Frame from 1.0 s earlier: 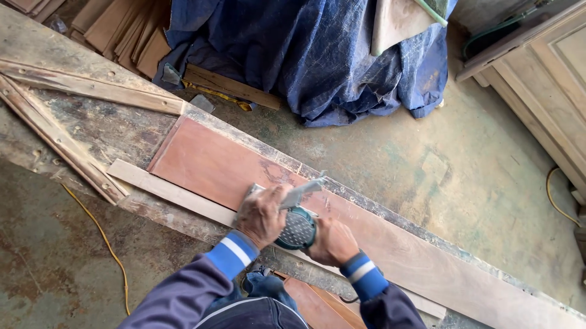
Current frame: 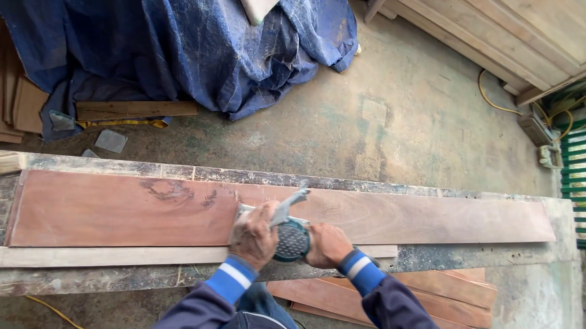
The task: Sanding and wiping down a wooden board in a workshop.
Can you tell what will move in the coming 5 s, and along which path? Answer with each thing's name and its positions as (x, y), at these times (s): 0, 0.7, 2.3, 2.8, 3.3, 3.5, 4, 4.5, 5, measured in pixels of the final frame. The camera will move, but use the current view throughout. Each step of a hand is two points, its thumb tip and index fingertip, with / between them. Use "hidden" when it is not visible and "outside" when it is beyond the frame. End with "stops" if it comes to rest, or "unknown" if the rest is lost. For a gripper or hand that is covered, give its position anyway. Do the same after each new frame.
teal electric sander: (286, 239) (382, 239) (353, 226) (409, 222) (413, 226) stops
large pale blue-grey sandpaper sheet: (288, 205) (403, 209) (348, 178) (213, 220) (274, 245) (300, 262) (236, 247) (136, 190) (140, 194)
small folded grey sandpaper piece: hidden hidden hidden hidden hidden hidden (280, 241) (233, 214) (277, 218)
left hand: (274, 222)/(271, 204) (386, 223)/(386, 210) (335, 196)/(335, 189) (215, 232)/(217, 227) (267, 252)/(278, 245) (291, 265)/(300, 256) (220, 239)/(241, 236) (140, 220)/(151, 190) (142, 224)/(157, 192)
right hand: (302, 254)/(302, 235) (393, 258)/(397, 246) (369, 248)/(365, 240) (408, 260)/(406, 247) unknown

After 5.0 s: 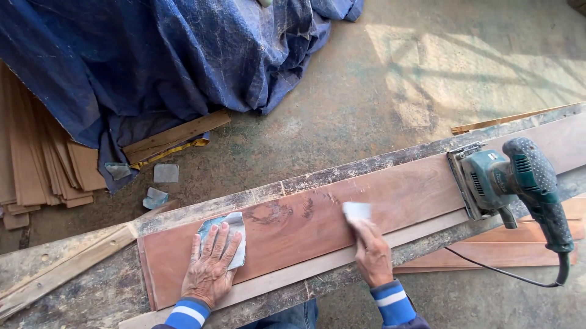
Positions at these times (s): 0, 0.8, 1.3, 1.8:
large pale blue-grey sandpaper sheet: (223, 239) (210, 234) (202, 228) (207, 233)
small folded grey sandpaper piece: (357, 216) (334, 258) (298, 256) (374, 230)
left hand: (236, 266)/(239, 232) (223, 260)/(223, 231) (216, 254)/(216, 231) (219, 256)/(220, 231)
right hand: (366, 234)/(361, 217) (342, 279)/(329, 254) (289, 266)/(297, 251) (368, 234)/(372, 216)

